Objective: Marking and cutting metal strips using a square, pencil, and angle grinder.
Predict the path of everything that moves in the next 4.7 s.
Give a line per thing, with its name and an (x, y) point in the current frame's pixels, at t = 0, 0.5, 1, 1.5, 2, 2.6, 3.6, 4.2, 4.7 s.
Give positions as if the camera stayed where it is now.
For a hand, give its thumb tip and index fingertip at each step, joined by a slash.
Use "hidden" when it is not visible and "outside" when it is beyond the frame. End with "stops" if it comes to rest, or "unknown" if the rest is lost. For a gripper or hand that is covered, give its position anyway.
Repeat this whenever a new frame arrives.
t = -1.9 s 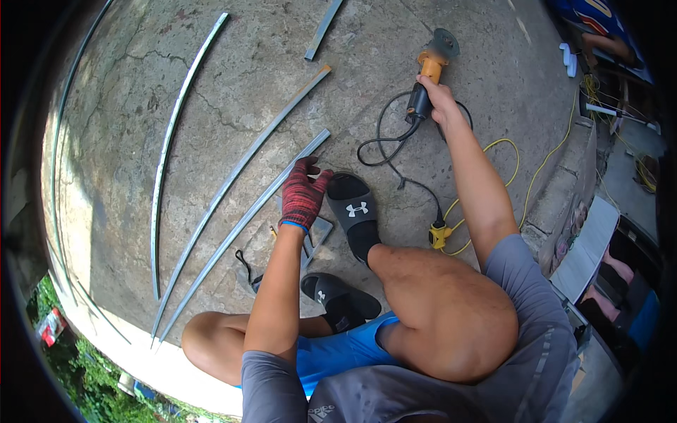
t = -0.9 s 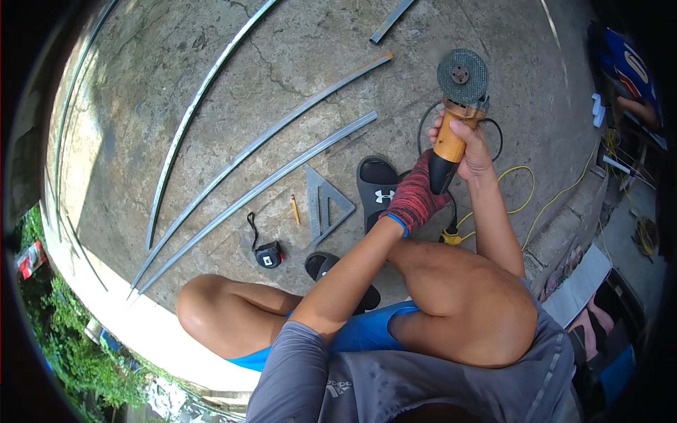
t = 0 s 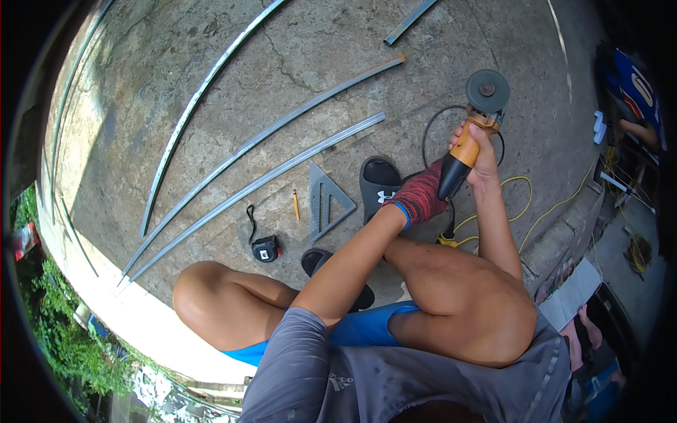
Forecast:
orange and black angle grinder: (473, 137) (473, 145) (459, 127) (446, 111) (448, 111) (447, 110) stops
left hand: (444, 204)/(443, 161) (332, 145)/(328, 129) (337, 138)/(338, 120) stops
right hand: (473, 126)/(464, 124) (468, 130)/(465, 126) (443, 136)/(445, 127) (436, 125)/(438, 115) stops

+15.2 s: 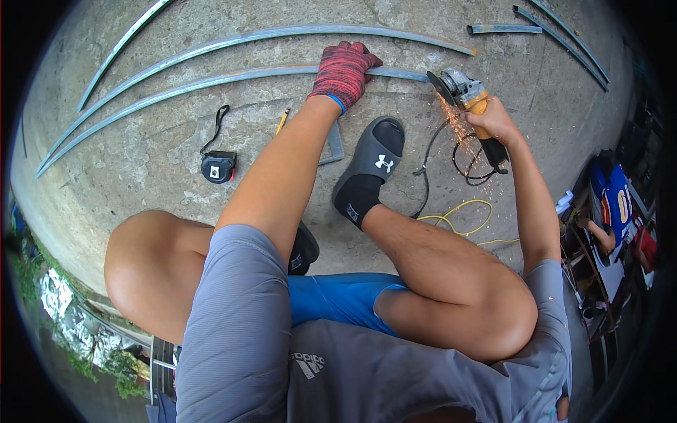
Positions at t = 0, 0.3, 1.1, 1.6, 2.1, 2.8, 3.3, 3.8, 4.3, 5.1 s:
orange and black angle grinder: (479, 108) (478, 105) (476, 101) (477, 101) (479, 110) (490, 132) (490, 142) (475, 139) (476, 142) (460, 128)
long galvanized square metal tube: (237, 76) (237, 76) (237, 76) (236, 75) (238, 77) (245, 82) (265, 70) (276, 77) (294, 75) (283, 71)
right hand: (465, 117)/(469, 111) (464, 114)/(469, 108) (461, 109)/(467, 104) (463, 110)/(468, 105) (464, 119)/(469, 113) (477, 128)/(478, 122) (481, 133)/(483, 127) (471, 126)/(470, 122) (473, 127)/(469, 127) (458, 114)/(453, 113)

